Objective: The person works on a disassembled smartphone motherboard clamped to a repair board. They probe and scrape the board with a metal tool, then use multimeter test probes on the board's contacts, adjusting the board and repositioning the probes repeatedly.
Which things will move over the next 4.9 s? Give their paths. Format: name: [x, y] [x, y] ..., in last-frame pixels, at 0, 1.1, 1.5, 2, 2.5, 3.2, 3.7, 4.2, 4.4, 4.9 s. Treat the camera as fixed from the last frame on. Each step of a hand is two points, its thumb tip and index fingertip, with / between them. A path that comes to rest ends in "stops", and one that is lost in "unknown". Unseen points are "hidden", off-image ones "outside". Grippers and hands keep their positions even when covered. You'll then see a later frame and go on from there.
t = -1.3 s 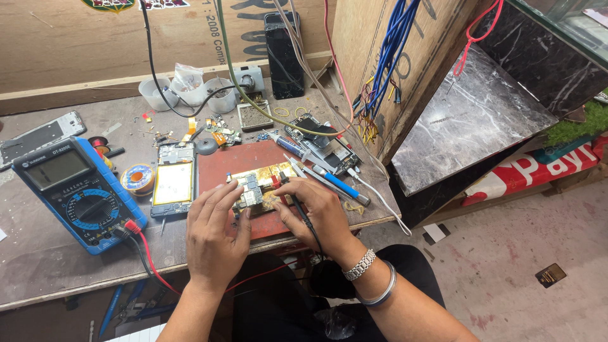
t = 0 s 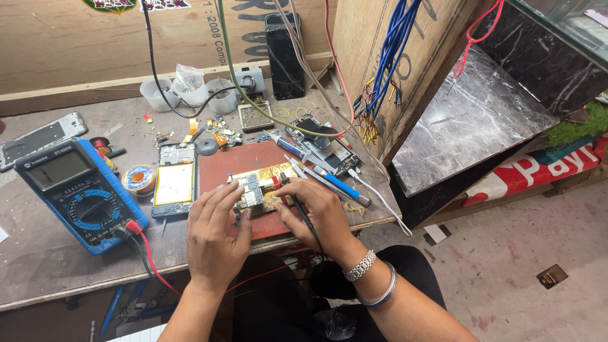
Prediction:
right hand: [278, 208]/[279, 194] [277, 208]/[279, 193] [276, 207]/[278, 194] [275, 207]/[276, 193] [276, 206]/[276, 192] [274, 205]/[275, 192] [274, 206]/[275, 192] [275, 203]/[277, 189] [277, 202]/[279, 184] [283, 207]/[289, 186]

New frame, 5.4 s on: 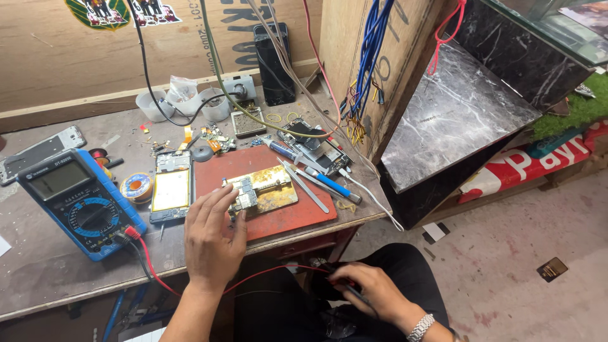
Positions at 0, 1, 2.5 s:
left hand: [242, 214]/[234, 191] [245, 213]/[238, 190] [256, 207]/[247, 183]
right hand: [341, 290]/[333, 277] [321, 293]/[318, 285] [369, 183]/[376, 147]

